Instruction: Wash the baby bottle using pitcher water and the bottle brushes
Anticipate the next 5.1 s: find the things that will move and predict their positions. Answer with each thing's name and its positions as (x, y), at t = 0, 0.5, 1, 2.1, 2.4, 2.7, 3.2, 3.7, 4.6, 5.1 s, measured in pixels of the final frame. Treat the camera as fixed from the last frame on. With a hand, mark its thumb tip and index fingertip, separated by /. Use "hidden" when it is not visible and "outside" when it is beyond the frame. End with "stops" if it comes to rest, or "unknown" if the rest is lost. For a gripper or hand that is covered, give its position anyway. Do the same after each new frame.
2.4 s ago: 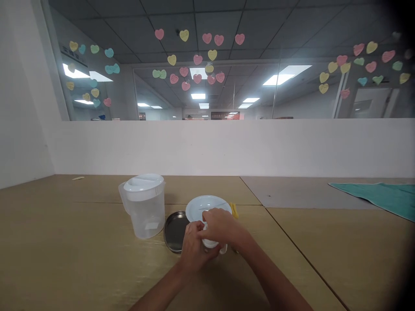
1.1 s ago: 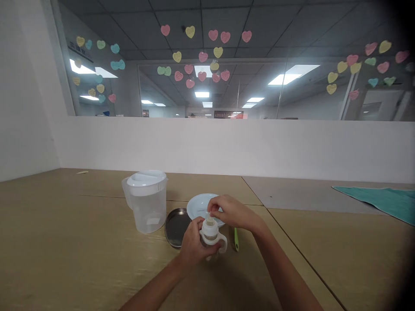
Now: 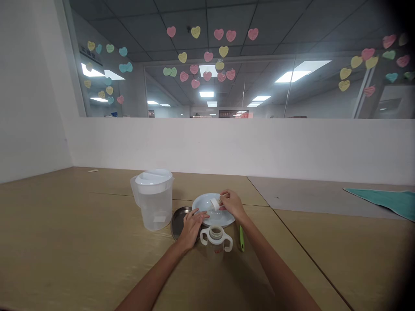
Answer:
clear plastic pitcher with white lid: (155, 200) (155, 200) (155, 200) (155, 200) (155, 200) (155, 200) (155, 200) (153, 198) (181, 196) (180, 196)
white screw collar ring: (215, 205) (224, 206) (231, 199) (202, 215) (205, 217) (201, 213) (203, 216) (213, 218) stops
silicone nipple with straw: (219, 203) (228, 203) (235, 196) (203, 209) (210, 209) (216, 210) (215, 215) (216, 211) stops
left hand: (202, 216)/(210, 216) (205, 219)/(211, 218) (205, 218)/(212, 217) (205, 219)/(201, 206) (206, 222)/(204, 208) (202, 217)/(200, 207) (205, 216)/(204, 211) (170, 202)/(153, 194) (184, 210)/(170, 192) (184, 210)/(172, 192)
right hand: (222, 197)/(220, 195) (232, 198)/(229, 197) (238, 192)/(234, 191) (203, 209)/(198, 207) (208, 205)/(202, 201) (217, 203)/(219, 206) (217, 215)/(220, 217) (230, 204)/(236, 214) (225, 229)/(223, 240) (226, 229)/(225, 240)

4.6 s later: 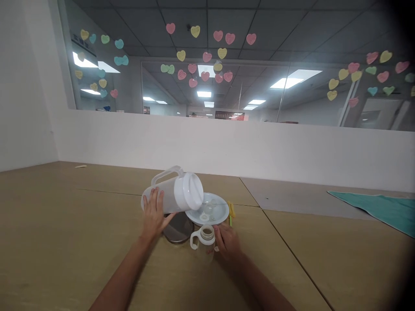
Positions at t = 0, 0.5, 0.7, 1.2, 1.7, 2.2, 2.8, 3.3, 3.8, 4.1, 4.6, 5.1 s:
clear plastic pitcher with white lid: (174, 194) (173, 195) (173, 197) (177, 193) (170, 191) (148, 194) stops
silicone nipple with straw: (207, 209) (207, 209) (207, 209) (207, 209) (207, 209) (207, 209) (207, 209) (207, 206) (193, 195) (190, 198) (189, 203) (179, 197)
yellow sponge brush with green handle: (231, 219) (231, 219) (231, 219) (231, 219) (231, 219) (231, 219) (231, 219) (236, 221) (247, 215) (246, 208) (211, 212) (206, 215)
left hand: (176, 209)/(162, 191) (176, 209)/(165, 191) (175, 210)/(169, 192) (177, 214)/(157, 192) (172, 209)/(148, 191) (159, 201)/(130, 195) (177, 201)/(170, 188) (208, 199)/(207, 201) (189, 199)/(190, 199) (187, 204)/(189, 201) (190, 207)/(193, 207) (183, 202)/(184, 202)
right hand: (216, 228)/(214, 239) (217, 228)/(215, 239) (217, 229)/(215, 239) (216, 229)/(215, 239) (216, 229)/(216, 239) (216, 229)/(214, 237) (232, 212)/(228, 223) (227, 222)/(230, 229) (238, 214)/(240, 226) (241, 213)/(238, 216) (223, 219)/(217, 211) (225, 224)/(214, 214)

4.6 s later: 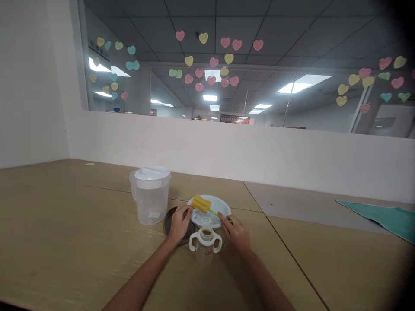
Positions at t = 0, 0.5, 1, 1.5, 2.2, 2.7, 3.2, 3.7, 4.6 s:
silicone nipple with straw: (191, 204) (182, 197) (182, 205) (180, 210) hidden hidden hidden hidden hidden
clear bottle cap: (210, 207) (210, 207) (210, 207) (201, 203) (190, 197) (196, 207) (182, 204) (175, 208) (176, 210)
yellow sponge brush with green handle: (213, 212) (208, 213) (221, 211) (218, 213) (226, 206) (216, 215) (217, 209) (219, 210) (219, 212)
left hand: (192, 208)/(195, 208) (186, 203)/(186, 202) (182, 207)/(180, 209) (181, 210)/(181, 211) (192, 202)/(193, 202) (193, 213)/(202, 204) (185, 204)/(179, 194) (173, 213)/(182, 205) (174, 216)/(182, 203)
right hand: (224, 221)/(219, 213) (226, 227)/(216, 216) (235, 224)/(226, 215) (230, 223)/(221, 218) (234, 216)/(233, 209) (227, 218)/(225, 217) (229, 216)/(227, 214) stops

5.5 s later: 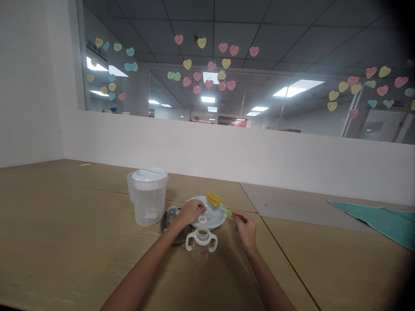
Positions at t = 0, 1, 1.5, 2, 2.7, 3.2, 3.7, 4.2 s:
white screw collar ring: (202, 219) (202, 219) (195, 219) (192, 219) (191, 215) (192, 215) (193, 215) (191, 208)
yellow sponge brush with green handle: (225, 208) (226, 219) (217, 222) (215, 222) (215, 218) (222, 214) (222, 214) (224, 202)
left hand: (205, 209)/(205, 210) (181, 219)/(183, 219) (192, 218)/(196, 215) (195, 219)/(193, 211) (193, 217)/(192, 204) (192, 218)/(193, 205) (192, 219)/(197, 215) (190, 213)/(192, 209)
right hand: (235, 215)/(233, 214) (239, 221)/(234, 221) (230, 226)/(225, 225) (230, 223)/(226, 223) (231, 222)/(227, 221) (232, 219)/(230, 218) (232, 216)/(234, 215) (233, 213)/(233, 209)

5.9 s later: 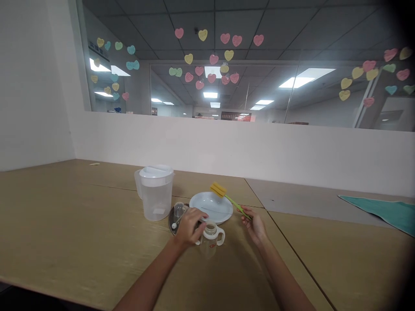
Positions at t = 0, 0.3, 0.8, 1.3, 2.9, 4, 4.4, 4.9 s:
baby bottle with white handles: (209, 239) (223, 243) (193, 208) (185, 204) (214, 237) stops
silicone nipple with straw: (181, 215) (181, 215) hidden hidden hidden (183, 203) (199, 189) (209, 187)
yellow sponge brush with green handle: (231, 200) (229, 201) (238, 196) (221, 209) (234, 231) (230, 224) stops
thin wire straw brush: (216, 211) (216, 211) (216, 211) (216, 211) (216, 211) (207, 196) (212, 180) (214, 171)
left hand: (205, 223)/(208, 219) (230, 254)/(228, 229) (201, 209)/(192, 198) (189, 207)/(192, 198) (206, 221)/(204, 209) (185, 201)/(187, 200) (201, 193)/(203, 195) (211, 189)/(213, 192)
right hand: (243, 210)/(242, 207) (242, 211)/(242, 208) (246, 206)/(246, 205) (236, 208)/(234, 206) (237, 229)/(234, 226) (212, 196)/(209, 196) (216, 177)/(213, 185) (222, 169)/(220, 178)

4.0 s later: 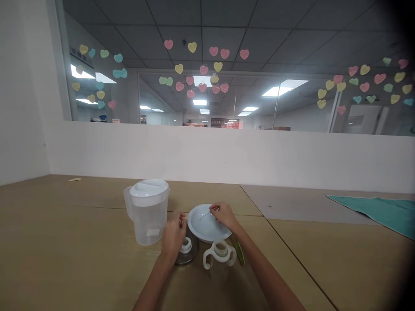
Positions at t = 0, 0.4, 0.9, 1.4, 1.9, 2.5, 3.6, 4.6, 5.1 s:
silicone nipple with straw: (182, 222) (200, 205) (211, 202) (216, 204) (216, 210) (217, 212) hidden (209, 219) (211, 199)
thin wire straw brush: (209, 213) (215, 196) (223, 192) (222, 200) (219, 213) (222, 218) (227, 219) (226, 221) (229, 222)
left hand: (184, 219)/(186, 218) (201, 208)/(203, 210) (212, 203)/(214, 206) (216, 207)/(220, 207) (218, 211)/(221, 215) (221, 211)/(223, 216) unknown
right hand: (212, 210)/(209, 210) (216, 190)/(214, 198) (225, 183)/(222, 193) (228, 189)/(227, 196) (224, 206)/(220, 213) (223, 215)/(217, 215) (232, 215)/(228, 218) (239, 211)/(234, 215) (241, 215)/(236, 222)

